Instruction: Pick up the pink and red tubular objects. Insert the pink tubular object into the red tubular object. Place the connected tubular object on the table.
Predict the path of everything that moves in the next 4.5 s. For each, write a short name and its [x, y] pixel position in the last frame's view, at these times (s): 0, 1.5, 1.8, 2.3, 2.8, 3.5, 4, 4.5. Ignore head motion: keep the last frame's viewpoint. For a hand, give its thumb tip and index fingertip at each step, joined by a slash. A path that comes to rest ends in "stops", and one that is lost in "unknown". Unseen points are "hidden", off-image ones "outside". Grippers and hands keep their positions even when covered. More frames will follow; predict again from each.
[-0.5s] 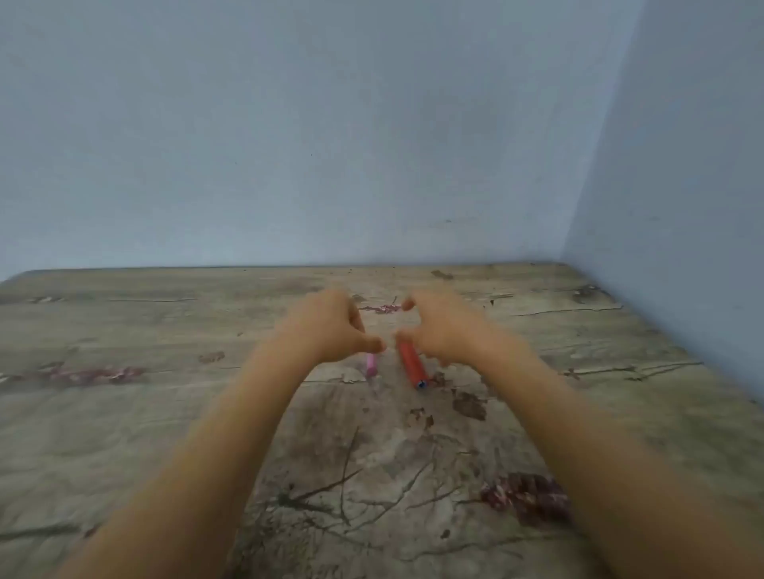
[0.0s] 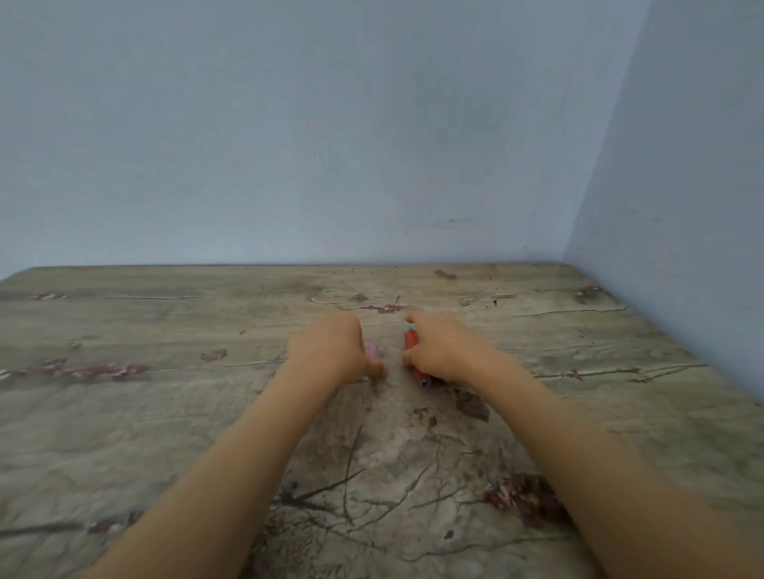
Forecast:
pink tube: [372, 356] [405, 327] [404, 326] [403, 325] [406, 330] [403, 328] [369, 323] [354, 343]
red tube with blue tip: [415, 357] [443, 297] [438, 296] [435, 300] [432, 303] [428, 304] [404, 312] [395, 342]
left hand: [383, 358]/[356, 366] [406, 337]/[393, 345] [405, 330]/[392, 342] [401, 347]/[400, 329] [413, 348]/[393, 328] [415, 339]/[396, 337] [376, 327]/[367, 327] [357, 344]/[355, 340]
right hand: [402, 353]/[405, 326] [446, 292]/[456, 280] [440, 290]/[452, 277] [438, 294]/[448, 283] [432, 297]/[443, 286] [427, 297]/[440, 285] [431, 318]/[430, 302] [422, 348]/[419, 348]

